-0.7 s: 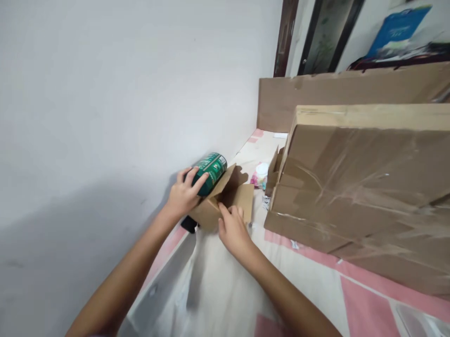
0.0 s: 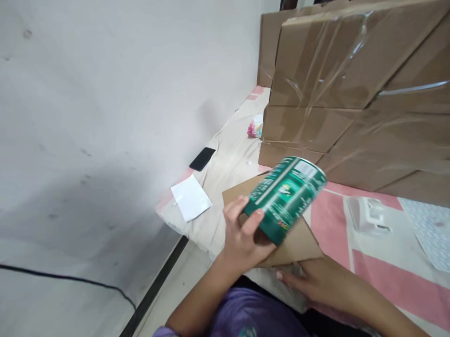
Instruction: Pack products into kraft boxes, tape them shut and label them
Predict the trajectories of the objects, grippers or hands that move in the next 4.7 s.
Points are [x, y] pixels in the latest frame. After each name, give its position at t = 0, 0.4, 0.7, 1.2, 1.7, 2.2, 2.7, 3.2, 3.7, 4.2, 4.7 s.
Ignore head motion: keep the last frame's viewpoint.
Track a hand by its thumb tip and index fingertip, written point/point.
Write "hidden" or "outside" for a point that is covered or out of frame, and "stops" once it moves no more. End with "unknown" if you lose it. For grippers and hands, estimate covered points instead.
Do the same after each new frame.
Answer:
green canister: [285, 198] [306, 245] [268, 229] [289, 258] [329, 264] [325, 245] [318, 252] [301, 209] stops
long kraft box: [281, 239] [315, 286] [328, 273] [335, 274] [334, 266] [320, 248] [315, 246] [313, 241] stops
left hand: [275, 232]/[261, 210] [290, 300]/[280, 292] [260, 303]/[229, 281] [266, 307]/[295, 263] [319, 311]/[371, 262] [307, 259]/[326, 221] [318, 260]/[327, 258] [269, 248]/[285, 239] [273, 216]/[272, 186] [292, 260]/[309, 229] [301, 255]/[315, 233]
right hand: [281, 269]/[275, 255] [326, 325]/[327, 273] [390, 311]/[362, 306] outside [427, 331]/outside [418, 309]/[432, 335] [418, 302]/[413, 314] outside/[344, 282] [370, 274]/[398, 245] [380, 277]/[362, 248] [375, 274]/[356, 248]

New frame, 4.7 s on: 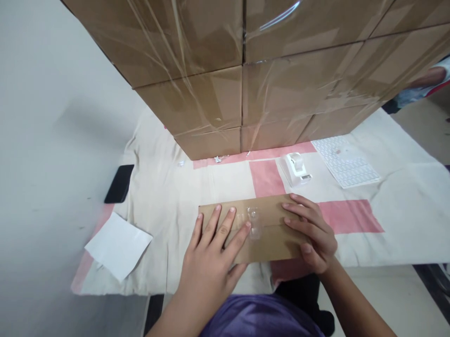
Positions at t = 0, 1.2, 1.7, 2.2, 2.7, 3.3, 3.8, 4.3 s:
long kraft box: [252, 229] [246, 215] [241, 202] [229, 206] stops
left hand: [246, 254]/[250, 224] [245, 235]/[244, 209] [240, 223]/[243, 198] [304, 257]/[314, 253] [313, 183]/[292, 164] [308, 181]/[293, 162] [310, 183]/[293, 162] [315, 182]/[292, 162]
right hand: [304, 243]/[284, 224] [323, 161]/[312, 170] [312, 169]/[304, 175] [316, 170]/[307, 176] [321, 166]/[311, 175] [310, 178]/[311, 188] [313, 179]/[314, 190] [315, 178]/[320, 193]

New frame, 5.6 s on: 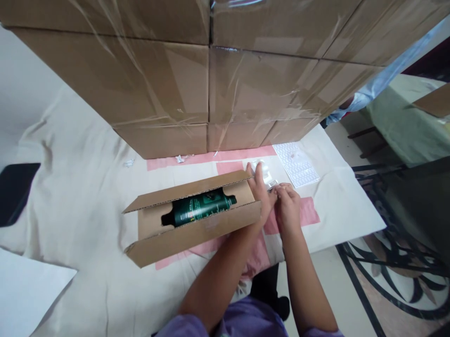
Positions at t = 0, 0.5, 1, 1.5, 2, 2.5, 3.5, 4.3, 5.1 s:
strip of clear tape: hidden hidden hidden hidden hidden hidden [210, 334] [177, 321] [206, 215]
left hand: [272, 187]/[260, 164] [271, 185]/[260, 164] [269, 185]/[259, 164] [271, 183]/[256, 163] [271, 185]/[256, 164] [289, 202]/[299, 177] outside outside [198, 215]/[193, 228]
right hand: [277, 187]/[275, 194] [275, 187]/[277, 196] [274, 186]/[279, 196] [274, 186]/[279, 196] [276, 189]/[280, 199] [295, 198]/[289, 200] [226, 324]/outside [254, 241]/[251, 206] [226, 207]/[217, 184]

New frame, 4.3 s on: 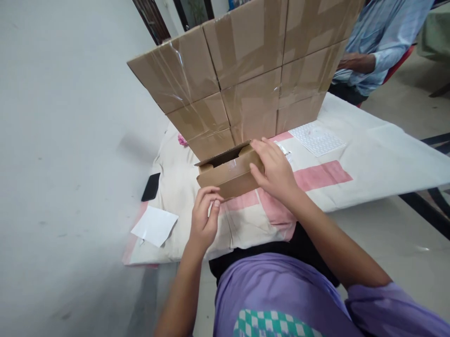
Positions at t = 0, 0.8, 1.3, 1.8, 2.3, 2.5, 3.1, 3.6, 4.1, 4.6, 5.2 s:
long kraft box: [231, 171] [231, 173] [232, 172] [231, 173] [231, 171] [230, 171] [236, 169] [241, 163] stops
white label sheet: [155, 227] [155, 227] [155, 227] [155, 227] [155, 227] [155, 227] [155, 227] [129, 227] [180, 206] [180, 188] [182, 178]
strip of clear tape: [222, 197] [232, 163] [234, 164] [233, 168] [232, 167] [231, 159] stops
left hand: [216, 201]/[223, 202] [226, 157]/[225, 166] [234, 160]/[229, 162] [234, 163]/[233, 147] [234, 196]/[231, 172] [230, 197]/[231, 178] [196, 203]/[187, 196] [137, 227]/[138, 229] [172, 209]/[172, 203] [153, 183]/[153, 184] [190, 184]/[185, 178]
right hand: [254, 163]/[248, 146] [244, 162]/[238, 154] [243, 162]/[237, 154] [243, 162]/[237, 153] [244, 163]/[238, 155] [244, 163]/[237, 158] [242, 163]/[233, 152] [217, 220]/[207, 217] [182, 197]/[177, 186] [191, 186]/[189, 175] [191, 179]/[190, 177]

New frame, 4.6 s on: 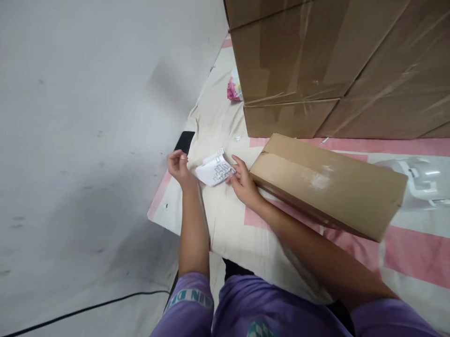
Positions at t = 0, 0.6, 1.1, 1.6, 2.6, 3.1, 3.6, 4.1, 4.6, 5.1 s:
white label sheet: [214, 169] [220, 156] [224, 154] [224, 154] stops
left hand: [184, 154]/[184, 152] [228, 171]/[224, 161] [230, 173]/[230, 162] [229, 172]/[230, 162] [226, 167]/[224, 160] [229, 170]/[223, 153] [228, 166]/[224, 153] [227, 165]/[226, 153] [226, 165]/[228, 154] [222, 163]/[227, 154]

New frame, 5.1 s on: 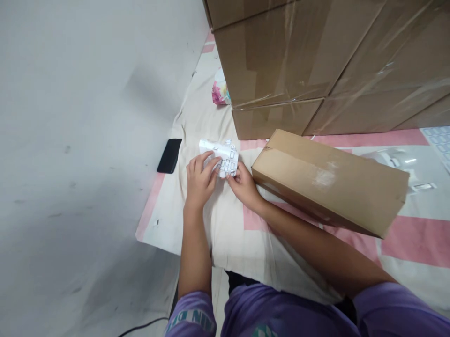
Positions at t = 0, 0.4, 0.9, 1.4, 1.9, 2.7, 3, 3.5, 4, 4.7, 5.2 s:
white label sheet: [219, 157] [218, 158] [220, 158] [220, 158] [220, 158] [222, 156] [224, 156] [211, 166] [207, 166] [181, 163] [175, 161]
small white label sticker: hidden hidden hidden hidden hidden hidden hidden hidden hidden [226, 193] [238, 207]
left hand: [215, 169]/[219, 159] [224, 174]/[216, 161] [221, 168]/[218, 158] [217, 168]/[217, 161] [217, 169]/[216, 172] [215, 167]/[217, 173] [214, 167]/[217, 171] [195, 164]/[198, 171] [197, 164]/[201, 172] [232, 187]/[217, 173] [221, 184]/[212, 169]
right hand: [225, 175]/[227, 168] [225, 174]/[227, 168] [225, 174]/[227, 168] [226, 174]/[227, 167] [225, 174]/[228, 168] [225, 174]/[228, 167] [225, 174]/[227, 168] [222, 182]/[218, 179] [222, 187]/[220, 165] [221, 187]/[225, 191] [243, 205]/[245, 210]

